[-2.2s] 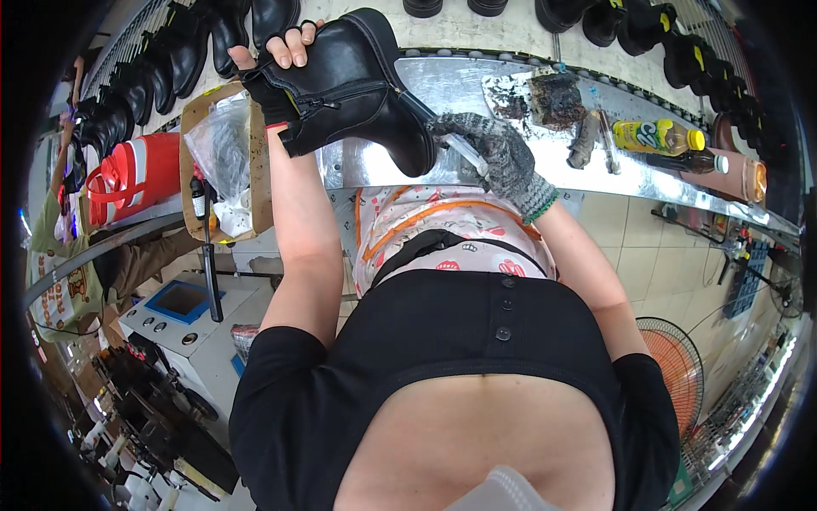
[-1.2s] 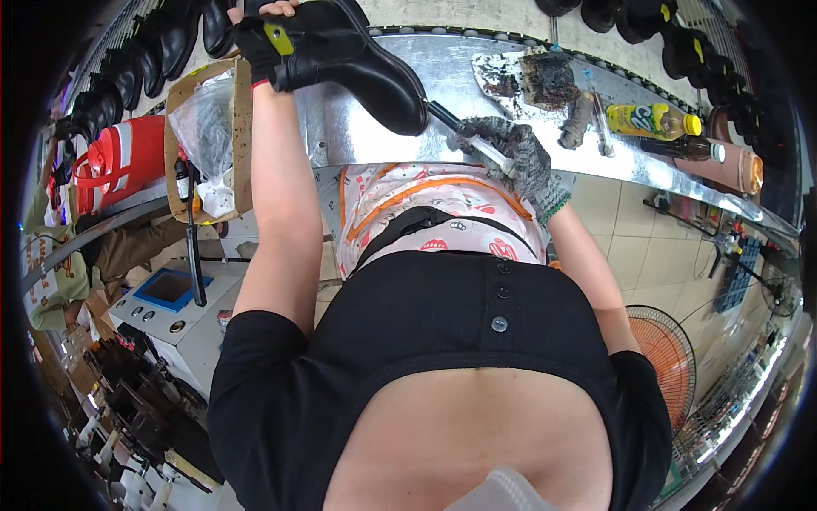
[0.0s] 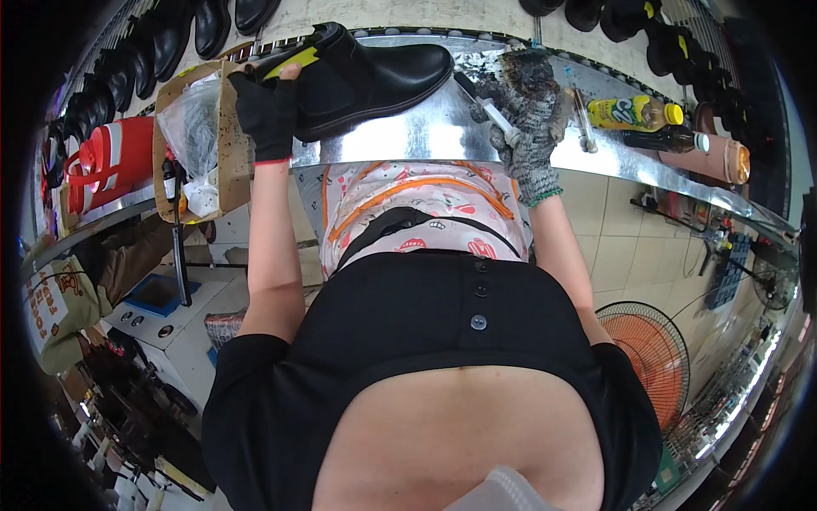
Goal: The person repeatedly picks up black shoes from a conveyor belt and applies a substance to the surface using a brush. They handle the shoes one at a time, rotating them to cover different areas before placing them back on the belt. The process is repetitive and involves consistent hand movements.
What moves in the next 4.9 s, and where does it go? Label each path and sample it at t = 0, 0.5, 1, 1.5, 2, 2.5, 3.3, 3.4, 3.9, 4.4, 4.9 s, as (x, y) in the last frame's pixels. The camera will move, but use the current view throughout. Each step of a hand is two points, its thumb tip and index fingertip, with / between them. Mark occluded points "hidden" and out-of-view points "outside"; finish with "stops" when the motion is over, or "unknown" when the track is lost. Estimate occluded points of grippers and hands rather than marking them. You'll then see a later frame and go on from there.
black ankle boot: (357, 83) (384, 107) (401, 106) (412, 96) (416, 76) outside outside outside outside hidden hidden
syringe-like applicator brush: (486, 107) (474, 110) (486, 144) (516, 175) (520, 182) (523, 127) stops
left hand: (301, 64)/(251, 67) (353, 142)/(312, 112) (390, 154)/(388, 131) (401, 129)/(403, 115) (386, 95)/(404, 95) (329, 7)/(347, 6) (362, 27)/(334, 8) (378, 60)/(362, 35) (383, 71)/(372, 46) (416, 104)/(420, 77) (431, 140)/(445, 113)
right hand: (515, 107)/(500, 96) (492, 129)/(489, 99) (492, 148)/(481, 133) (527, 189)/(513, 167) (529, 205)/(520, 177) (511, 144)/(513, 127) (502, 142)/(507, 127) stops

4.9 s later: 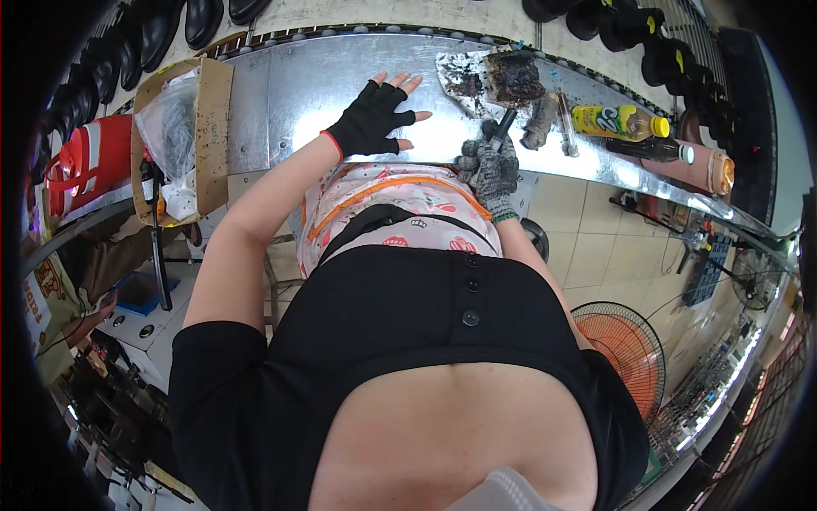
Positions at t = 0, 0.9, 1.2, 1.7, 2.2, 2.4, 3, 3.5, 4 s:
left hand: (411, 141)/(426, 114) (407, 148)/(423, 121) (410, 146)/(424, 119) (411, 147)/(426, 118) (411, 145)/(424, 120) (410, 146)/(422, 120) (415, 118)/(422, 106) (424, 116)/(427, 110) (422, 111)/(425, 104)

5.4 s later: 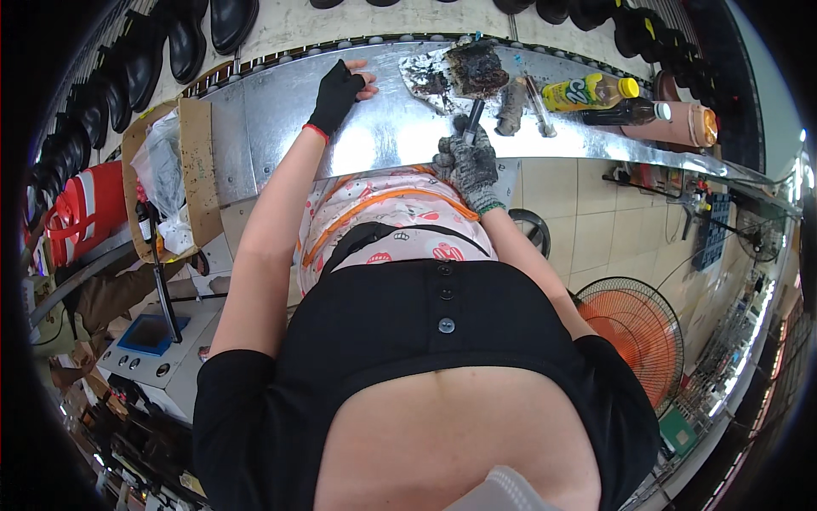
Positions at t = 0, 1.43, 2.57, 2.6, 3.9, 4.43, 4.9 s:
black ankle boot: (232, 22) outside (308, 102) (307, 103) (300, 100) (308, 97) (307, 96)
syringe-like applicator brush: (471, 125) (417, 116) (438, 111) (446, 114) (479, 106) (449, 106) (450, 86)
left hand: (368, 75)/(365, 64) (234, 1)/(208, 7) (288, 95)/(269, 88) (272, 89)/(262, 81) (176, 169)/(280, 124) (179, 174)/(286, 126) (177, 155)/(283, 117)
right hand: (451, 142)/(457, 124) (406, 132)/(406, 103) (426, 130)/(443, 97) (433, 134)/(451, 100) (487, 159)/(475, 105) (480, 150)/(439, 106) (494, 130)/(454, 79)

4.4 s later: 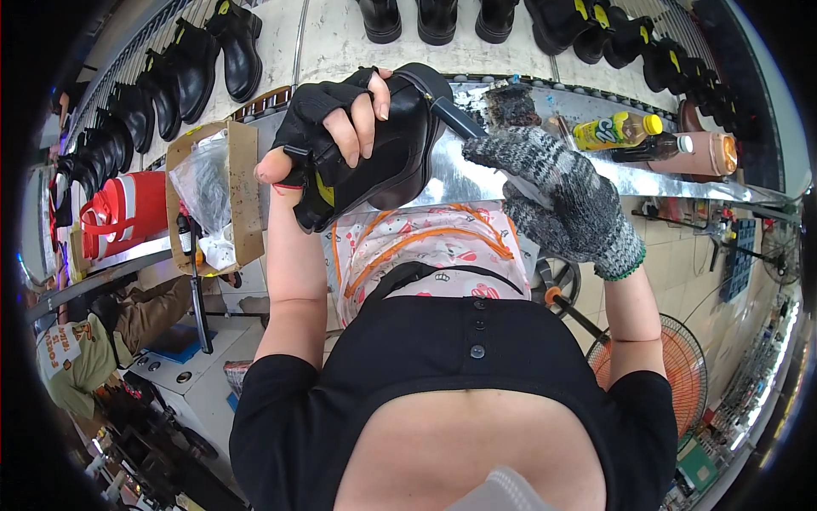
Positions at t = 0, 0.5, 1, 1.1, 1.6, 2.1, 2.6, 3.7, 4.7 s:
black ankle boot: (377, 141) (375, 139) (336, 124) (331, 120) (324, 120) (327, 119) (326, 119) (352, 127) (386, 156)
syringe-like applicator brush: (492, 151) (495, 135) (427, 132) (424, 134) (423, 151) (436, 160) (443, 165) (472, 139) (456, 162)
left hand: (238, 195)/(342, 161) (236, 176)/(338, 152) (205, 113)/(280, 104) (201, 109)/(272, 100) (207, 100)/(258, 77) (217, 95)/(256, 66) (241, 81)/(251, 69) (296, 107)/(261, 111) (371, 206)/(324, 166)
right hand: (519, 192)/(484, 151) (534, 176)/(498, 127) (455, 154)/(423, 129) (449, 155)/(420, 135) (435, 162)/(414, 146) (445, 169)/(428, 150) (486, 133)/(436, 152) (504, 130)/(476, 128) (460, 165)/(446, 151)

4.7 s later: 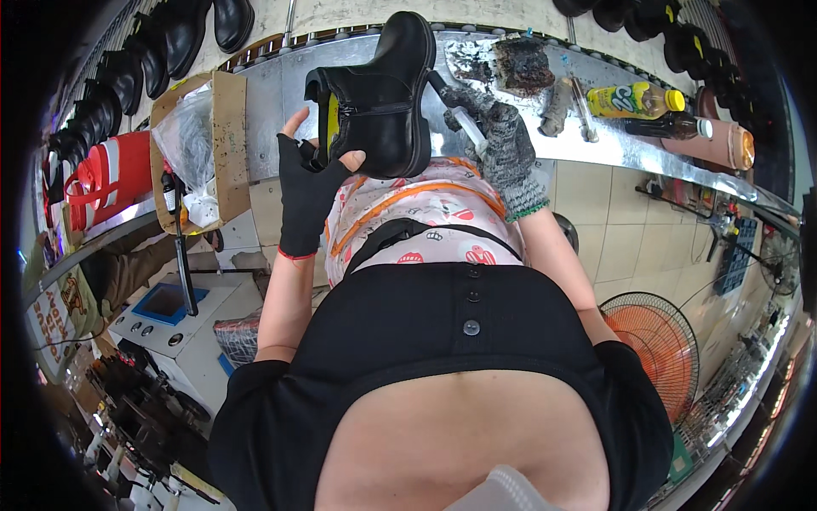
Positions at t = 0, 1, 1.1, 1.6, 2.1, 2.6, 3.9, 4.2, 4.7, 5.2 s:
black ankle boot: (380, 102) (386, 110) (386, 108) (388, 92) (352, 79) (393, 76) (377, 58) (369, 59) outside outside
syringe-like applicator brush: (458, 112) (490, 171) (494, 175) (506, 186) (546, 132) (499, 54) (518, 57) (514, 142) (530, 116) (532, 121)
left hand: (361, 155)/(313, 113) (379, 172)/(356, 147) (382, 166)/(359, 144) (367, 136)/(372, 122) (332, 116)/(321, 103) (443, 157)/(424, 101) (409, 131)/(364, 79) (387, 121)/(346, 87) outside outside
right hand: (463, 116)/(449, 100) (498, 178)/(487, 155) (504, 183)/(489, 160) (524, 204)/(505, 177) (530, 145)/(536, 119) (446, 79)/(478, 54) (490, 91)/(488, 76) (506, 145)/(530, 122) (498, 123)/(523, 104) (508, 118)/(535, 102)

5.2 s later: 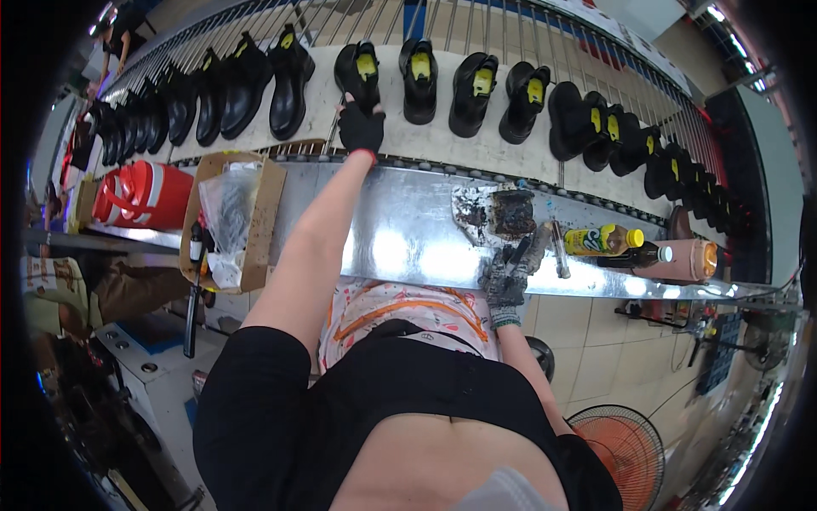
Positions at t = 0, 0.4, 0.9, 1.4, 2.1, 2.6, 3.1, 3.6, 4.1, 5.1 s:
syringe-like applicator brush: (516, 258) (522, 254) (521, 254) (516, 251) (504, 252) (501, 249) (500, 251) (500, 252) (505, 251) (498, 258)
left hand: (382, 118)/(355, 101) (387, 177)/(378, 157) (386, 177)/(378, 156) (386, 180)/(378, 159) (378, 179)/(372, 160) stops
right hand: (496, 255)/(521, 241) (492, 258)/(505, 250) (492, 256)/(510, 243) (486, 258)/(506, 245) (484, 257)/(494, 248) (482, 257)/(489, 249) (482, 258)/(489, 249) (482, 257)/(491, 248) (485, 256)/(501, 244) (480, 271)/(483, 262)

